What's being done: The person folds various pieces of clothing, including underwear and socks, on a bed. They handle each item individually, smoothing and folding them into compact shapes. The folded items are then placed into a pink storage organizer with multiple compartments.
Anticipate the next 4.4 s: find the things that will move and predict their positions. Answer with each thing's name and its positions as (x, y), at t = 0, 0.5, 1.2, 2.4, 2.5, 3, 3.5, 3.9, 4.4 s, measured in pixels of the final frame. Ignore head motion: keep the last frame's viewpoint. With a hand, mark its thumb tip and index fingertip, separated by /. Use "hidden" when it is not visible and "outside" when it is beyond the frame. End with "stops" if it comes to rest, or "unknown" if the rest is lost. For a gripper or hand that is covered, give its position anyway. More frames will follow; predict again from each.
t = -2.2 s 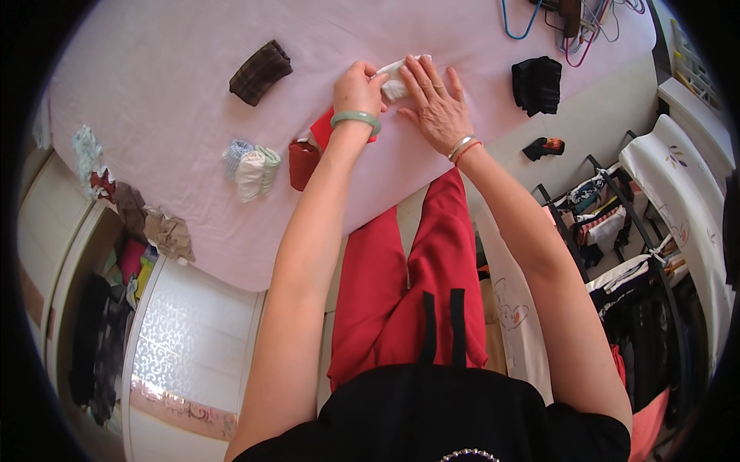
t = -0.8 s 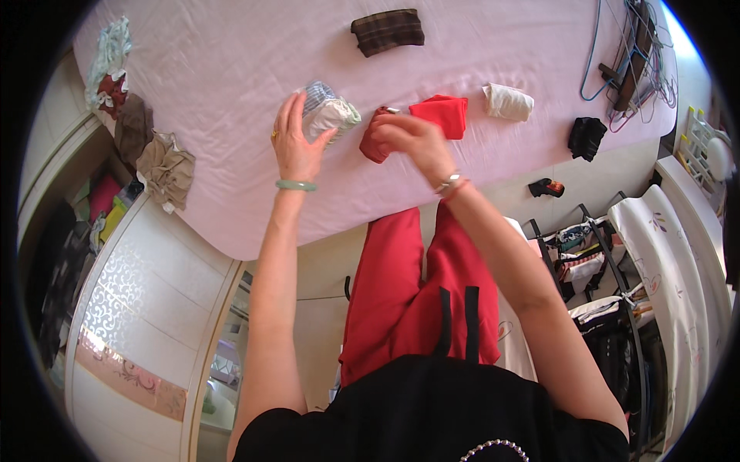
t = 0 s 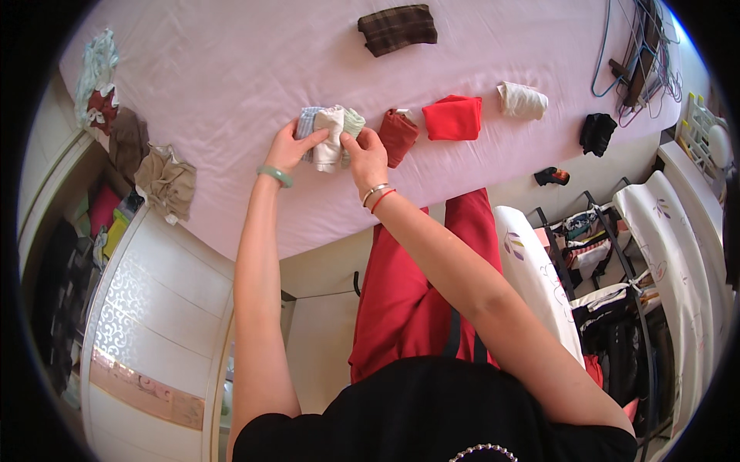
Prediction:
stack of folded green, cream and blue striped underwear: (330, 134) (433, 129) (583, 224) (597, 275) (598, 272) (597, 247) (584, 239) (557, 239) (516, 266)
left hand: (327, 129)/(319, 121) (416, 127)/(405, 109) (574, 213)/(568, 195) (600, 258)/(596, 254) (601, 271)/(597, 255) (598, 244)/(594, 235) (589, 230)/(581, 232) (559, 229)/(554, 231) (516, 263)/(512, 255)
right hand: (343, 133)/(350, 128) (469, 119)/(464, 106) (585, 230)/(584, 212) (593, 276)/(594, 267) (590, 272)/(590, 264) (595, 251)/(591, 238) (580, 237)/(576, 235) (554, 238)/(551, 236) (509, 263)/(508, 272)

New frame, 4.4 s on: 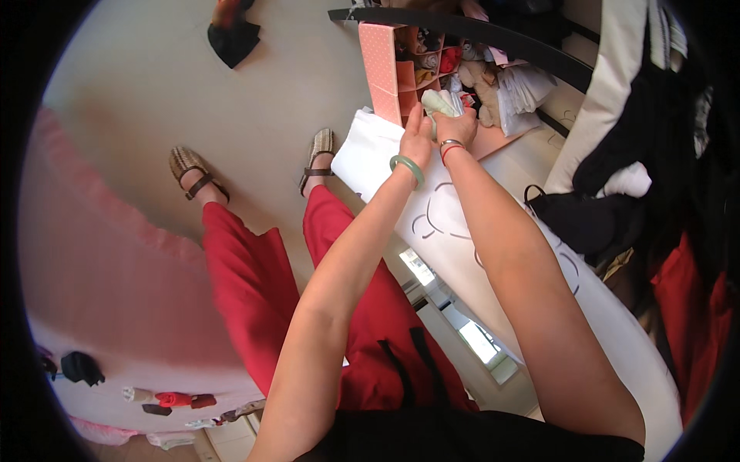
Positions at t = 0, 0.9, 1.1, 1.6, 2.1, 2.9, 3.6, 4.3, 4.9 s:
stack of folded green, cream and blue striped underwear: (441, 105) (425, 92) (427, 89) (429, 90) (428, 95) (428, 92) (429, 91) (443, 94) hidden
left hand: (426, 115)/(415, 103) (430, 100)/(415, 100) (427, 98)/(417, 97) (428, 109)/(419, 103) (421, 117)/(413, 105) (430, 104)/(418, 97) (410, 132)/(401, 117) (313, 119)/(332, 107) (139, 335)/(126, 270)
right hand: (431, 110)/(457, 108) (420, 97)/(431, 82) (416, 94)/(435, 78) (417, 97)/(436, 87) (430, 99)/(429, 97) (444, 80)/(437, 80) (429, 85)/(421, 87) (415, 95)/(368, 85) (261, 171)/(155, 202)

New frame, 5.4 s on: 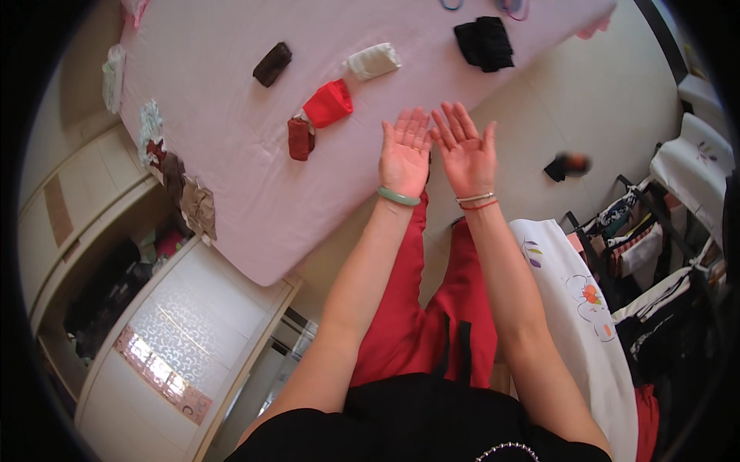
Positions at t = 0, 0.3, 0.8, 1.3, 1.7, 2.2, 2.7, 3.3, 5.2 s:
folded white underwear: (373, 61) (373, 61) (373, 61) (373, 61) (373, 61) (373, 61) (373, 61) (375, 66) (576, 191)
folded bright red underwear: (328, 103) (328, 103) (323, 107) (336, 111) (323, 92) (342, 87) (339, 61) (350, 82) (603, 207)
folded dark red underwear: (301, 139) (301, 139) (301, 139) (319, 146) (322, 132) (323, 92) (347, 83) (376, 75) hidden
left hand: (383, 122)/(409, 109) (329, 126)/(355, 120) (313, 131)/(320, 128) (322, 140)/(312, 140) (319, 119)/(318, 119) (318, 93)/(337, 84) (338, 70)/(357, 54) (347, 85)/(367, 74) (566, 184)/(572, 186)
right hand: (496, 122)/(455, 104) (406, 91)/(381, 94) (336, 103)/(361, 95) (347, 114)/(361, 109) (339, 99)/(353, 96) (360, 98)/(373, 95) (361, 68)/(378, 38) (388, 72)/(392, 58) (589, 207)/(586, 184)

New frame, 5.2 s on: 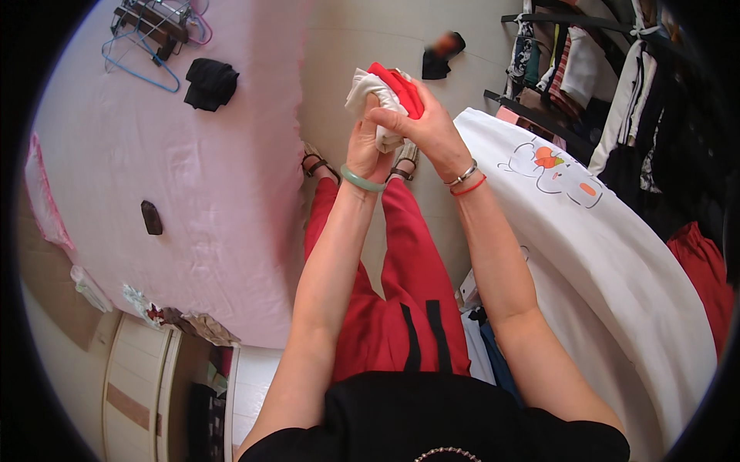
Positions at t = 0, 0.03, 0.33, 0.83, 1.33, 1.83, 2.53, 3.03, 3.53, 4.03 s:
folded white underwear: (373, 102) (381, 101) (430, 91) (459, 72) (493, 72) (511, 157) (500, 175) (493, 184) (490, 183) hidden
folded bright red underwear: (400, 89) (406, 90) (458, 84) (487, 71) (518, 65) (529, 147) (514, 171) (505, 179) (502, 178) (497, 175)
left hand: (365, 103)/(386, 93) (371, 103)/(391, 93) (416, 84)/(436, 82) (457, 70)/(462, 75) (473, 69)/(487, 78) (515, 178)/(510, 174) (499, 191)/(498, 179) (491, 199)/(491, 193) (485, 199)/(486, 190) (487, 197)/(488, 186)
right hand: (375, 111)/(393, 78) (378, 114)/(399, 76) (431, 98)/(454, 78) (464, 79)/(472, 70) (503, 76)/(511, 69) (519, 159)/(524, 159) (504, 178)/(513, 179) (496, 189)/(504, 187) (494, 188)/(499, 189) (487, 181)/(498, 182)

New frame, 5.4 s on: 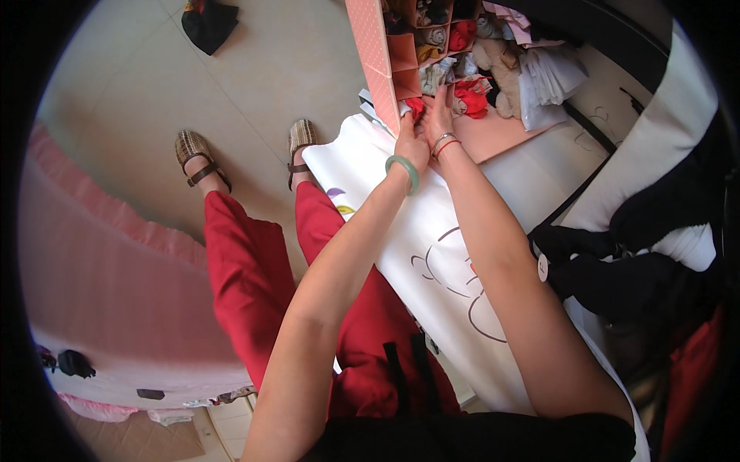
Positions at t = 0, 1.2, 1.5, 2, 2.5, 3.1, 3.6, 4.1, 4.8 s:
red socks: (472, 97) (481, 95) (442, 84) (392, 87) (397, 124) (417, 119) (402, 76) stops
left hand: (418, 136)/(407, 112) (445, 111)/(437, 105) (452, 91)/(442, 82) (362, 76)/(368, 76) (386, 119)/(377, 107) (412, 120)/(410, 111) (393, 123)/(392, 110) (402, 117)/(404, 99) (423, 134)/(425, 121)
right hand: (443, 85)/(416, 96) (495, 108)/(478, 108) (455, 100)/(444, 95) (448, 95)/(438, 95) (401, 118)/(394, 111) (406, 124)/(413, 119) (395, 81)/(404, 77) (439, 84)/(438, 82) (473, 83)/(480, 88)

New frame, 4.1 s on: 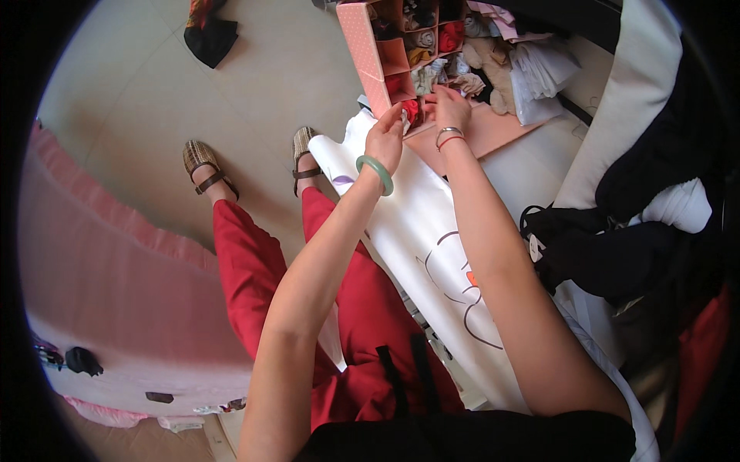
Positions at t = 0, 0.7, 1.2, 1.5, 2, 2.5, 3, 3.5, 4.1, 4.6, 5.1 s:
beige socks with purple label: (467, 84) (469, 88) (475, 93) (471, 102) (452, 104) (409, 86) (412, 121) (405, 100) (414, 111) (422, 107) (435, 114)
left hand: (398, 120)/(399, 103) (419, 136)/(421, 123) (448, 110)/(443, 77) (452, 101)/(446, 92) (448, 115)/(446, 116) (399, 106)/(402, 104) (383, 132)/(392, 136) (393, 91)/(404, 105) (404, 107)/(404, 107) (410, 119)/(400, 102) (444, 125)/(432, 116)
right hand: (435, 87)/(434, 85) (471, 85)/(478, 89) (490, 101)/(492, 97) (492, 108)/(490, 103) (489, 97)/(476, 98) (436, 75)/(418, 78) (423, 85)/(397, 91) (423, 93)/(417, 86) (427, 80)/(409, 77) (419, 113)/(414, 97) (469, 92)/(466, 87)

